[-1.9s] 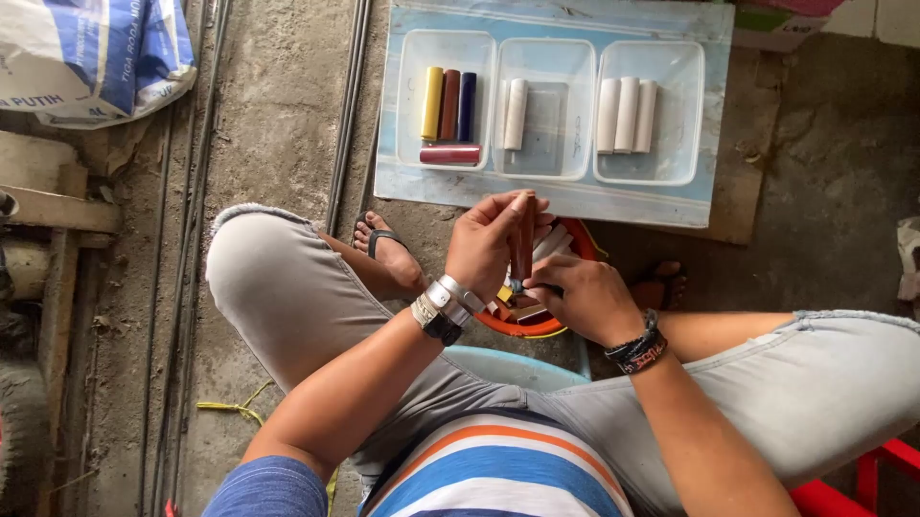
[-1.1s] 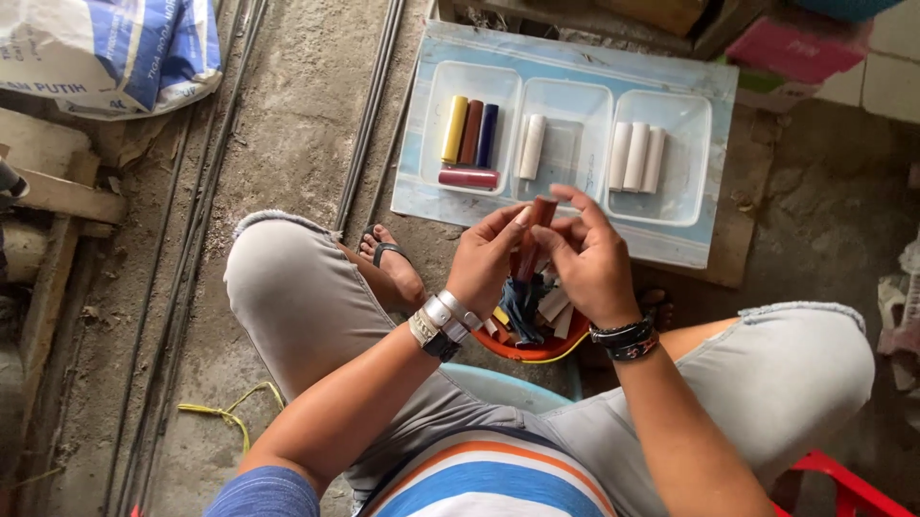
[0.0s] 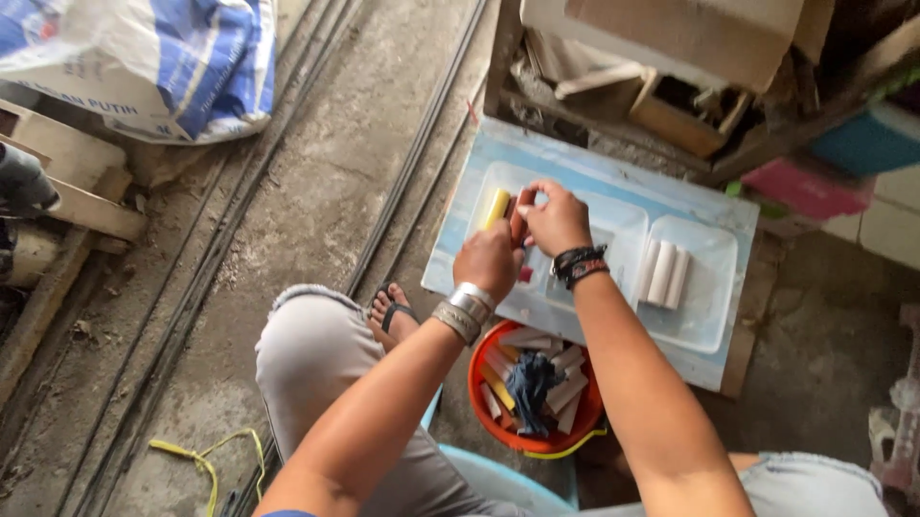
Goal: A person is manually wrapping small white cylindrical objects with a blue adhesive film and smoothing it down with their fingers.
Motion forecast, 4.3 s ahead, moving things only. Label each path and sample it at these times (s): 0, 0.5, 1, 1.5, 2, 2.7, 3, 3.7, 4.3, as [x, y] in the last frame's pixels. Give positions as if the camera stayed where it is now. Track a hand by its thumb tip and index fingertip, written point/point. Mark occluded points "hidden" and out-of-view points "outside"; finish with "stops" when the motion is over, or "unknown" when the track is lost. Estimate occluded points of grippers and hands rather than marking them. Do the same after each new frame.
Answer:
left hand: [523, 254]/[507, 245] [517, 253]/[506, 246] [515, 250]/[505, 245] [511, 234]/[507, 245] [504, 235]/[507, 244] [508, 239]/[505, 248] [509, 238]/[502, 228] [497, 234]/[490, 224] [488, 236]/[492, 226]
right hand: [520, 207]/[524, 192] [517, 211]/[528, 193] [509, 217]/[524, 199] [511, 220]/[521, 203] [509, 220]/[516, 206] [512, 213]/[506, 223] [513, 239]/[521, 230] [505, 250]/[517, 224] [503, 244]/[512, 225]

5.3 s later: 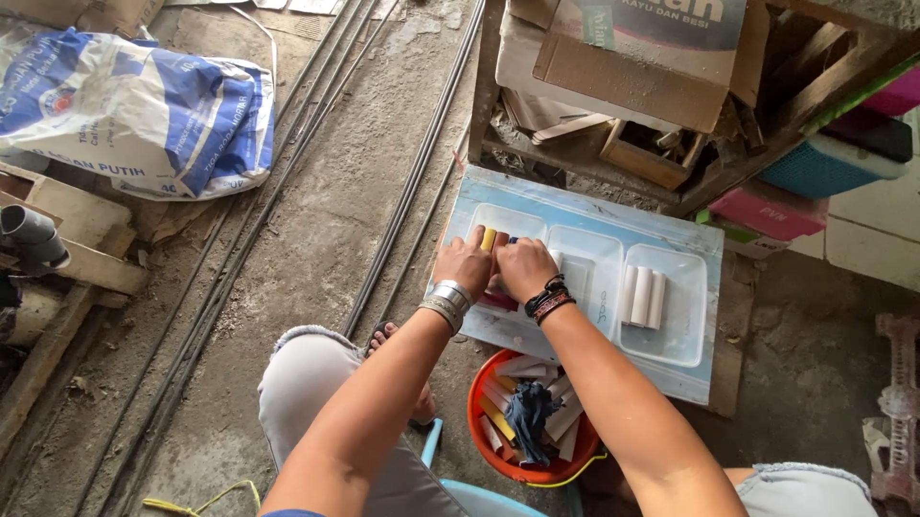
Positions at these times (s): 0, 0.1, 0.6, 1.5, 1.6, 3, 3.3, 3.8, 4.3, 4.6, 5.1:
brown tube piece: [500, 243] [501, 243] [504, 251] [510, 267] stops
dark blue cloth: [529, 416] [529, 416] [529, 416] [542, 411] [539, 415] [531, 421] [543, 428] [567, 447] [627, 450] [582, 444] [618, 452]
white tube piece: hidden hidden hidden hidden hidden hidden hidden [552, 398] [585, 412] stops
left hand: [481, 266]/[482, 265] [491, 267]/[485, 259] [494, 264]/[500, 250] [529, 406]/[530, 404] [525, 402]/[525, 400] [514, 378]/[518, 375] [511, 383]/[509, 380] [558, 416]/[547, 400] [591, 419]/[592, 410] [571, 402]/[583, 406] [573, 395]/[587, 402]
right hand: [493, 272]/[504, 262] [493, 264]/[506, 264] [515, 266]/[513, 249] [529, 435]/[540, 406] [523, 440]/[539, 409] [543, 416]/[546, 405] [551, 410]/[555, 405] [577, 421]/[574, 404] [642, 419]/[648, 401] [599, 435]/[591, 409] [626, 438]/[617, 415]

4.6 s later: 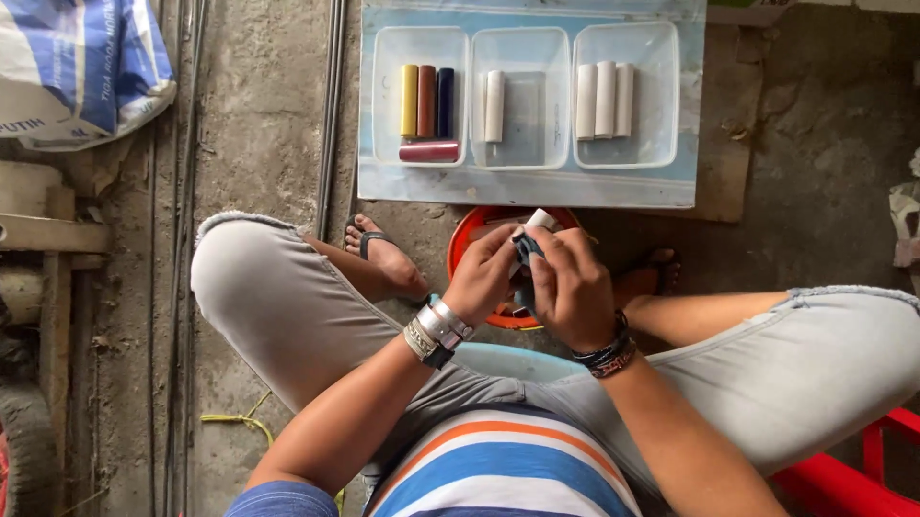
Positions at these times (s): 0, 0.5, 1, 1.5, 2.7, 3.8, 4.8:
dark blue cloth: [526, 270] [565, 268] [535, 270] [537, 266] [530, 268] [555, 252] [534, 257]
left hand: [517, 233]/[534, 234] [511, 223]/[530, 227] [510, 229]/[530, 227] [507, 229]/[526, 229] [510, 233]/[521, 251] [520, 238]/[527, 253] [516, 235]/[531, 253]
right hand: [537, 255]/[527, 231] [568, 252]/[555, 229] [548, 268]/[530, 252] [540, 278]/[521, 261] [524, 258]/[522, 247] [560, 220]/[563, 211] [528, 247]/[526, 233]

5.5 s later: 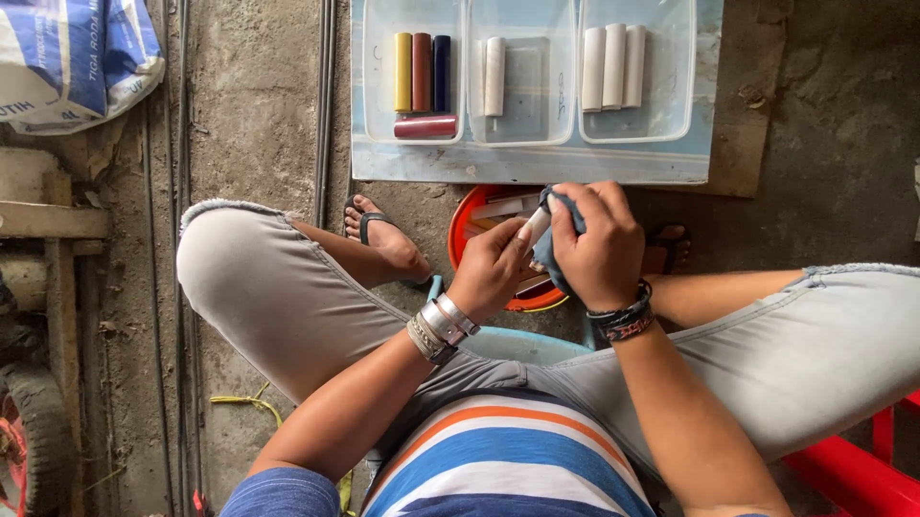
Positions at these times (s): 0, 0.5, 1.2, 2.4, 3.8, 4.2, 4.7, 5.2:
dark blue cloth: [555, 234] [554, 243] [530, 250] [564, 230] [548, 242] [567, 254] [564, 261] [545, 280]
white tube piece: [533, 227] [519, 219] [520, 212] [522, 218] [520, 220] [542, 232] [522, 225] [499, 203]
left hand: [527, 229]/[544, 232] [510, 214]/[531, 214] [506, 212]/[530, 219] [507, 215]/[531, 214] [512, 218]/[533, 217] [539, 238]/[551, 236] [533, 228]/[520, 205] [515, 208]/[517, 206]
right hand: [558, 200]/[557, 189] [560, 206]/[560, 200] [520, 227]/[523, 217] [581, 179]/[588, 177] [544, 203]/[549, 195] [562, 186]/[564, 187] [560, 207]/[568, 197] [539, 231]/[546, 217]

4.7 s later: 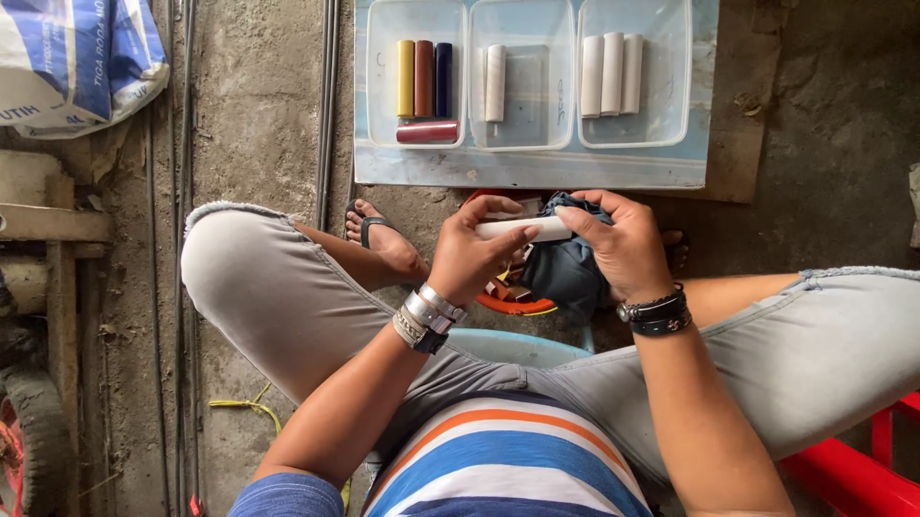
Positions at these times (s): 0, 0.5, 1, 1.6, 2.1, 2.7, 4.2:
dark blue cloth: [565, 264] [546, 283] [551, 262] [567, 249] [540, 255] [553, 246] [543, 258]
white tube piece: [523, 228] [501, 206] [529, 208] [538, 217] [542, 212] [526, 244] [526, 230]
left hand: [534, 231]/[522, 209] [516, 211]/[519, 209] [539, 238]/[544, 225] [542, 247]/[551, 236] [528, 263]/[540, 258] [531, 261]/[550, 242] [523, 243]/[542, 238]
right hand: [561, 210]/[568, 201] [540, 234]/[547, 220] [556, 222]/[551, 210] [571, 221]/[571, 214] [534, 238]/[531, 220] [551, 214]/[553, 196] [524, 238]/[535, 214]

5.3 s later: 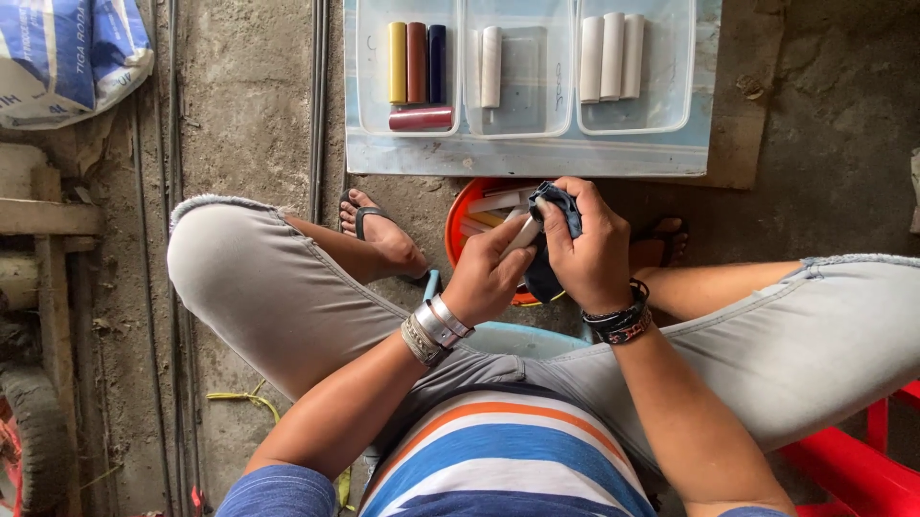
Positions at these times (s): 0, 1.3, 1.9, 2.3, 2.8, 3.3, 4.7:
dark blue cloth: [553, 234] [547, 242] [552, 235] [560, 231] [577, 222] [539, 234] [574, 214]
white tube piece: [523, 234] [516, 230] [520, 230] [525, 226] [534, 216] [521, 207] [526, 212]
left hand: [526, 251]/[539, 221] [526, 243]/[538, 202] [530, 243]/[538, 202] [532, 245]/[538, 208] [532, 242]/[546, 211] [510, 220]/[534, 212] [525, 240]/[539, 211]
right hand: [546, 198]/[555, 186] [527, 213]/[544, 200] [543, 197]/[555, 187] [552, 190]/[565, 179] [588, 171]/[596, 167] [528, 214]/[537, 201] [579, 174]/[595, 169]

